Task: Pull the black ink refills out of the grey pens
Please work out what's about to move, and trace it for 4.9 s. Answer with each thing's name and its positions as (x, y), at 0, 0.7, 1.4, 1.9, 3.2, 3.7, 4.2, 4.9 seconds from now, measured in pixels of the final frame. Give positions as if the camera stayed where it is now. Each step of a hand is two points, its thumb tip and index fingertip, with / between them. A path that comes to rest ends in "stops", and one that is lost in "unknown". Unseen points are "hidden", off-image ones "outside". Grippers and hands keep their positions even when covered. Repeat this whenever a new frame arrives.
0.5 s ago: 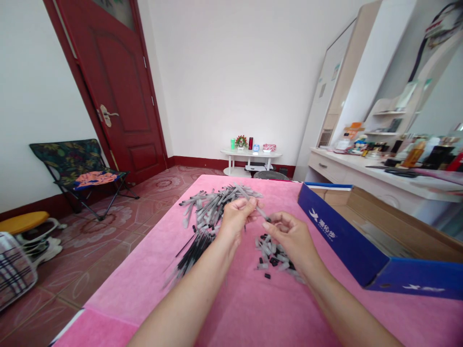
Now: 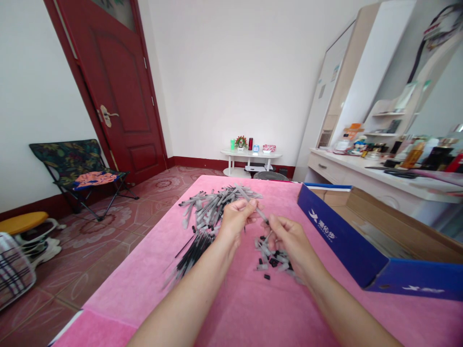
grey pen: (255, 208) (253, 208) (228, 192) (225, 186) hidden hidden hidden hidden
black ink refill: hidden hidden (250, 223) (225, 259) hidden hidden hidden hidden
left hand: (257, 200)/(259, 205) (256, 200)/(257, 205) (234, 187)/(235, 192) (230, 181)/(233, 185) (286, 302)/(293, 304) (287, 302)/(292, 302) (287, 302)/(292, 301) (284, 291)/(288, 290)
right hand: (268, 218)/(266, 231) (264, 225)/(270, 232) (257, 241)/(258, 251) (236, 249)/(234, 252) unknown

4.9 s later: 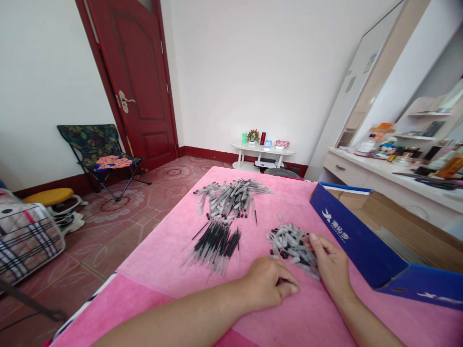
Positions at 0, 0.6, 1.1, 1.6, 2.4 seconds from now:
left hand: (299, 290)/(302, 289) (297, 287)/(302, 287) (298, 287)/(302, 287) (298, 288)/(302, 287) (286, 278)/(287, 260)
right hand: (311, 239)/(305, 239) (310, 237)/(305, 239) (310, 236)/(304, 237) (309, 236)/(303, 237) (302, 244)/(300, 248)

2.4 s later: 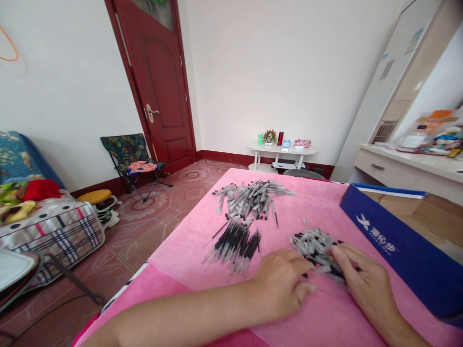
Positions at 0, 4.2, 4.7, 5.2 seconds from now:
left hand: (316, 291)/(316, 271) (234, 147)/(248, 148) (222, 189)/(218, 187) (222, 211)/(221, 207)
right hand: (333, 253)/(331, 258) outside (399, 200)/(387, 197) (299, 209)/(284, 208)

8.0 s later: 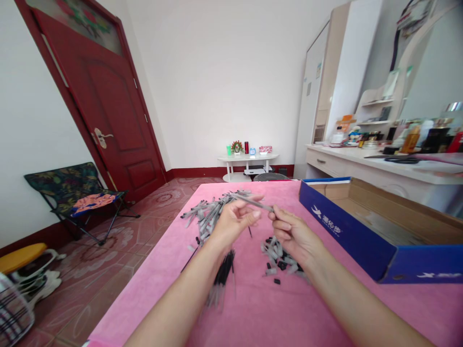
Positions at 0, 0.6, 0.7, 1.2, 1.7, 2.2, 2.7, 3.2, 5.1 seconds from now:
grey pen: (253, 202) (249, 208) (249, 209) (248, 211) (249, 212) (247, 211) (243, 208) (244, 208) hidden
left hand: (258, 210)/(261, 199) (253, 207)/(255, 206) (253, 207)/(254, 207) (249, 206)/(253, 208) (249, 206)/(252, 209) (249, 206)/(252, 209) (241, 200)/(244, 205) (247, 203)/(247, 209) (245, 201)/(248, 198)
right hand: (274, 208)/(274, 211) (264, 214)/(264, 226) (264, 215)/(264, 228) (264, 216)/(264, 227) (262, 217)/(262, 230) (260, 220)/(262, 227) (258, 225)/(264, 233) (256, 226)/(264, 234) (321, 211)/(333, 221)

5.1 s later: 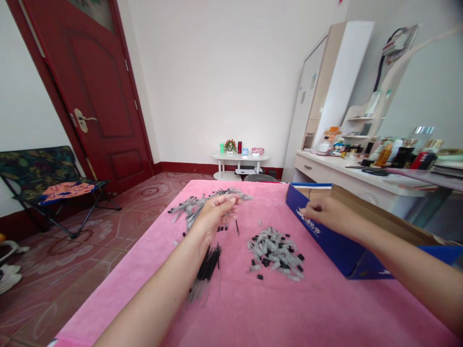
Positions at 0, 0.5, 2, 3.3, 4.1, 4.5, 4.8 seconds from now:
grey pen: hidden hidden (248, 206) (285, 193) (259, 202) (251, 207) (230, 196)
black pen end cap: hidden hidden (266, 193) (294, 182) (271, 181) (271, 203) hidden
left hand: (236, 199)/(239, 197) (195, 207)/(194, 206) (231, 218)/(234, 218) (248, 220)/(254, 227) (254, 219)/(254, 208) (254, 211)/(256, 199) (232, 195)/(237, 193)
right hand: (304, 213)/(314, 223) (253, 235)/(252, 239) (246, 203)/(244, 213) (283, 186)/(280, 192) (260, 197)/(253, 199) (252, 203)/(249, 201) (254, 202)/(249, 208)

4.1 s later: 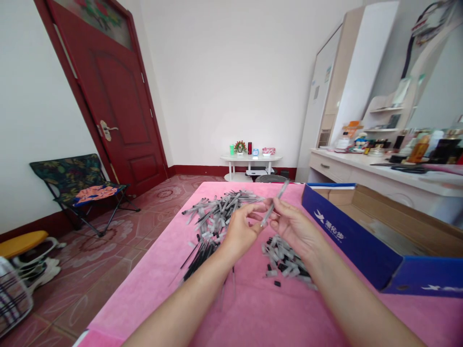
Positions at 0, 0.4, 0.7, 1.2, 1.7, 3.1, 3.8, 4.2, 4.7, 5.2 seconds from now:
grey pen: (274, 203) (266, 209) (244, 197) (240, 194) stops
black pen end cap: (287, 181) (288, 205) hidden hidden hidden hidden hidden (259, 211) (262, 217) (268, 221)
left hand: (269, 221)/(270, 210) (270, 213)/(271, 200) (246, 196)/(251, 194) (251, 200)/(252, 198) (250, 199)/(251, 198) (251, 198)/(251, 196) (251, 199)/(252, 198) stops
right hand: (276, 199)/(268, 200) (268, 205)/(264, 202) (270, 203)/(265, 210) (265, 205)/(260, 221) (259, 211)/(260, 221) (263, 207)/(260, 219) (260, 212)/(263, 220) (263, 208)/(267, 213) (262, 210)/(259, 221) (265, 209)/(259, 212)

